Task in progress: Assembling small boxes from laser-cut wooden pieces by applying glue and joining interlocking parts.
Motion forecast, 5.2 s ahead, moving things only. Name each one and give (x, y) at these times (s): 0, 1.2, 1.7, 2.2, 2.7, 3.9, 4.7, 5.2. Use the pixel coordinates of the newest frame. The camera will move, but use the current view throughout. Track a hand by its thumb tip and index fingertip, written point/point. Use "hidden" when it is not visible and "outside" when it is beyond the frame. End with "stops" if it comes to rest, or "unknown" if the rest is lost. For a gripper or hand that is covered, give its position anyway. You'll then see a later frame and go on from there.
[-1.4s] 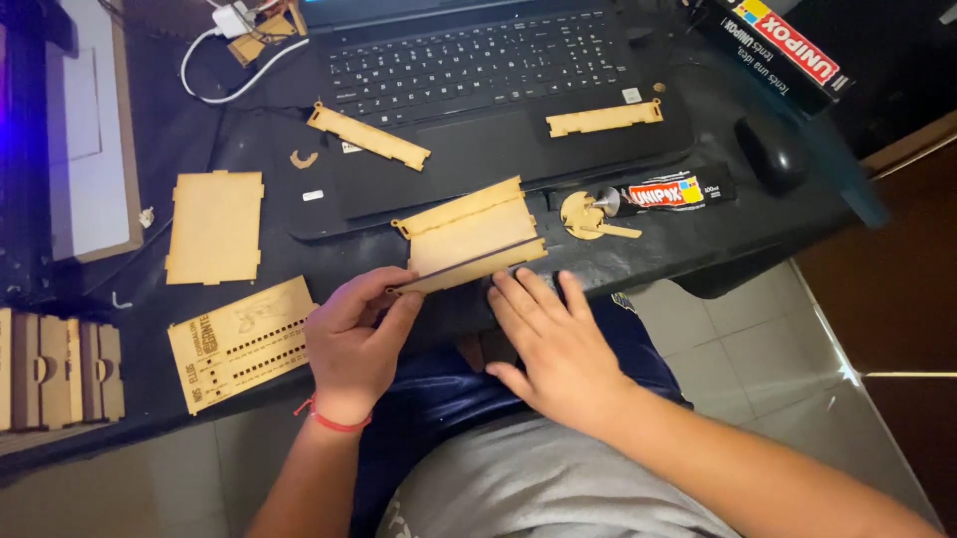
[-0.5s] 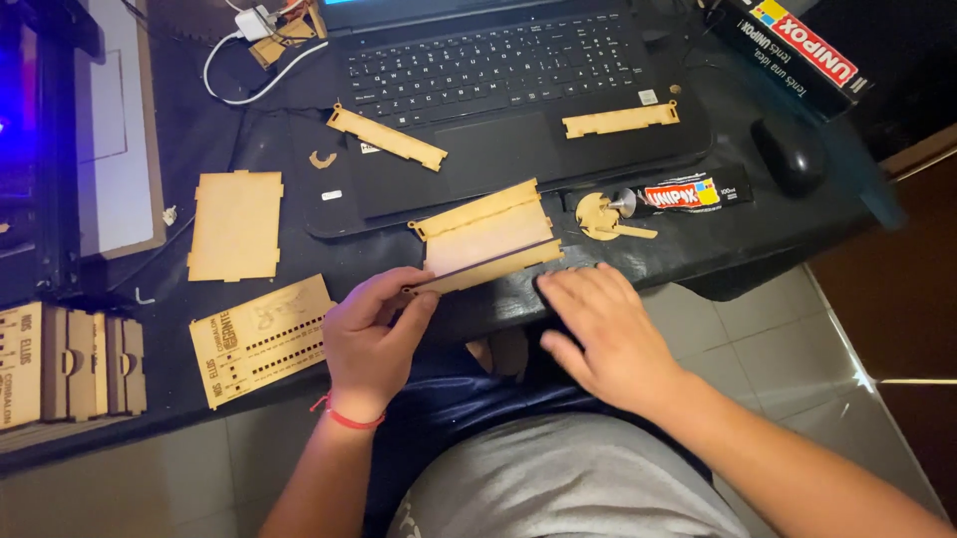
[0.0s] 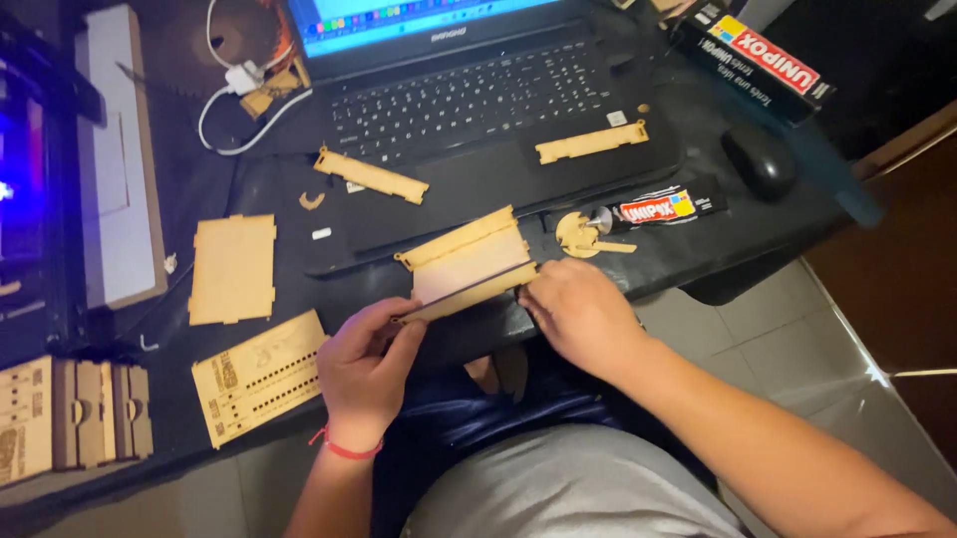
partly assembled wooden box: (468, 267) (469, 276) (476, 266) (486, 259) (488, 254) (486, 250) (484, 253) (498, 246)
left hand: (418, 324)/(409, 304) (459, 323)/(464, 319) (462, 324)/(462, 317) (456, 322)/(464, 326) (430, 333)/(444, 318) (461, 324)/(463, 300) (329, 462)/(349, 473) (363, 499)/(372, 497)
right hand: (525, 304)/(536, 304) (675, 365)/(662, 356) (533, 302)/(523, 290) (537, 304)/(529, 294) (535, 304)/(529, 294) (533, 300)/(524, 292) (541, 301)/(520, 287) (519, 396)/(518, 391)

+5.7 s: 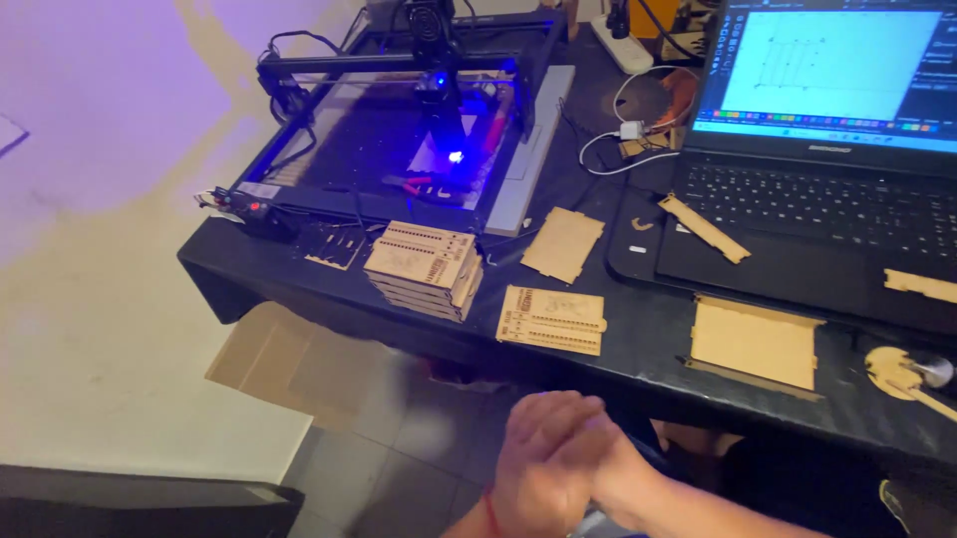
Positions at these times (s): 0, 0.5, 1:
left hand: (555, 436)/(575, 408) (352, 256)/(355, 243) (404, 142)/(405, 149)
right hand: (553, 433)/(554, 451) (568, 418)/(596, 439) (549, 251)/(573, 276)

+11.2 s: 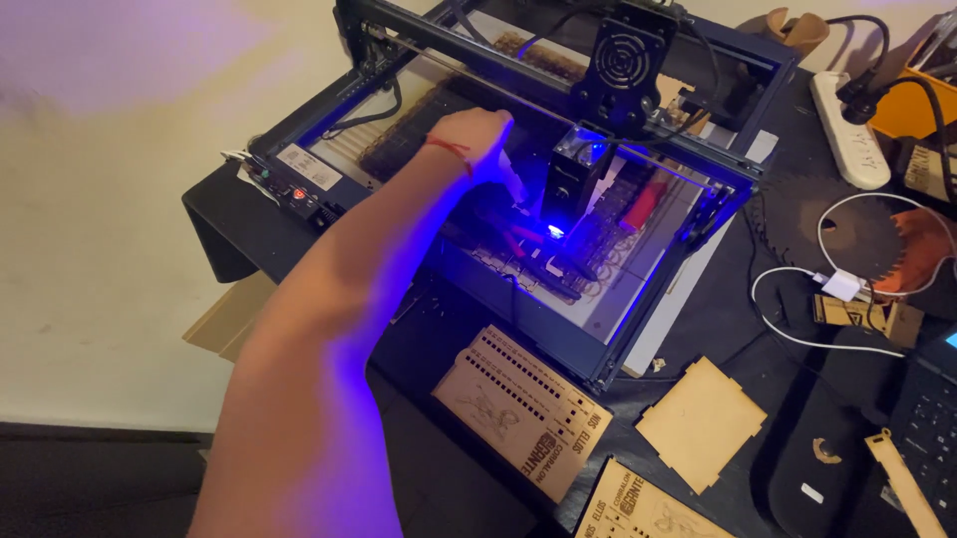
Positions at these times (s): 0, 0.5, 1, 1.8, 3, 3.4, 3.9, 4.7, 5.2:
narrow tabbed wooden strip: (511, 181) (499, 177) (469, 199) outside hidden hidden outside outside outside
left hand: (516, 191)/(499, 140) (484, 161)/(483, 161) (431, 189)/(441, 187) unknown

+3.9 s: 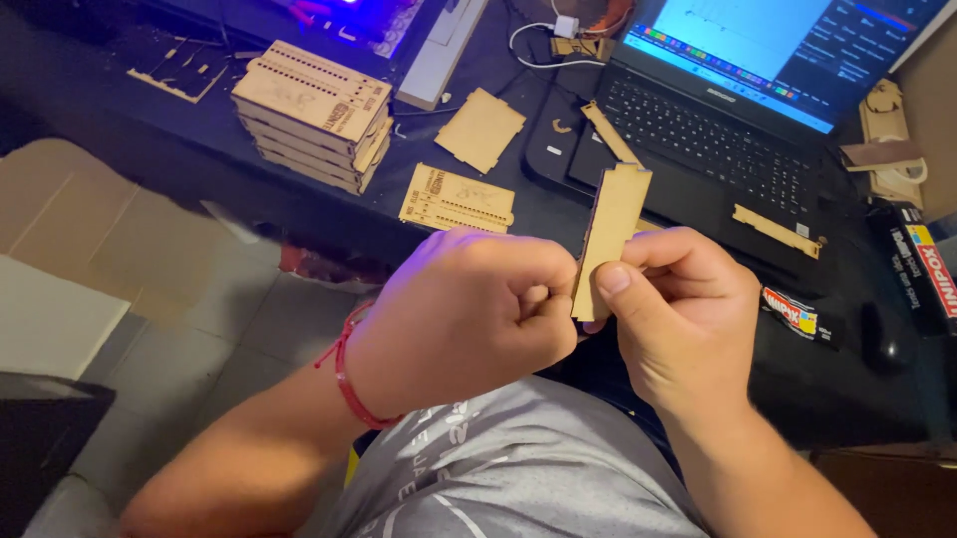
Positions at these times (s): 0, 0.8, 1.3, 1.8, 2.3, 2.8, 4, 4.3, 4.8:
narrow tabbed wooden strip: (610, 242) (571, 246) (559, 250) (543, 248) (494, 254) (429, 259) (459, 260) (453, 253) (434, 260)
left hand: (536, 309)/(518, 323) (516, 309)/(502, 328) (507, 321)/(468, 313) (504, 309)/(480, 334) (424, 282)/(424, 299) (281, 270)/(298, 279) (425, 287)/(427, 300) (412, 290)/(419, 294) (373, 240)/(356, 268)
right hand: (604, 270)/(611, 272) (569, 271)/(583, 268) (563, 277)/(567, 271) (551, 271)/(548, 269) (498, 275)/(509, 273) (432, 274)/(434, 271) (464, 271)/(468, 263) (462, 267)/(466, 261) (439, 269)/(440, 269)

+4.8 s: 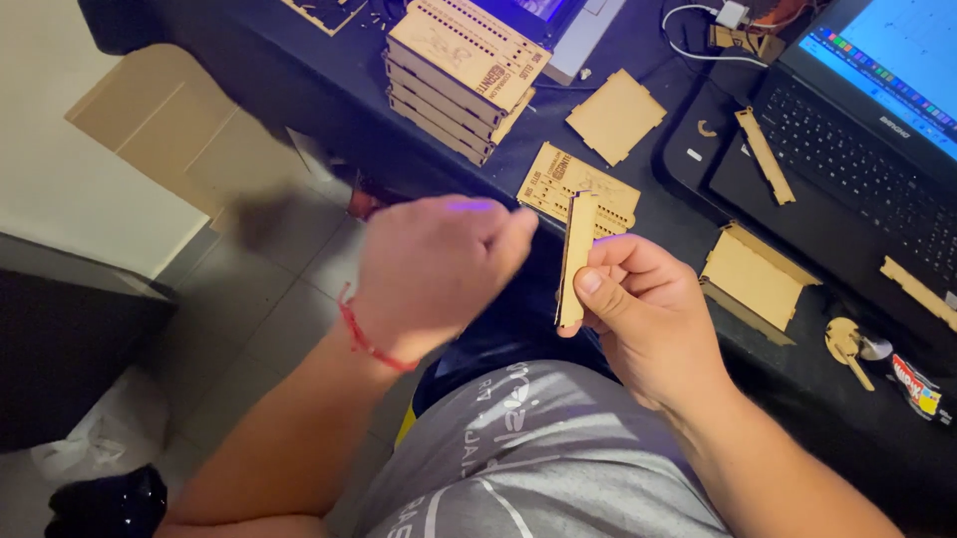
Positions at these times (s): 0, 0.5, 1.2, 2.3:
narrow tabbed wooden strip: (576, 260) (565, 261) (552, 271) (544, 283)
left hand: (522, 227)/(494, 252) (523, 302)/(520, 318) (518, 313)/(505, 329) (511, 282)/(513, 258)
right hand: (582, 272)/(578, 270) (566, 279)/(563, 279) (551, 289)/(554, 288) (531, 291)/(536, 279)

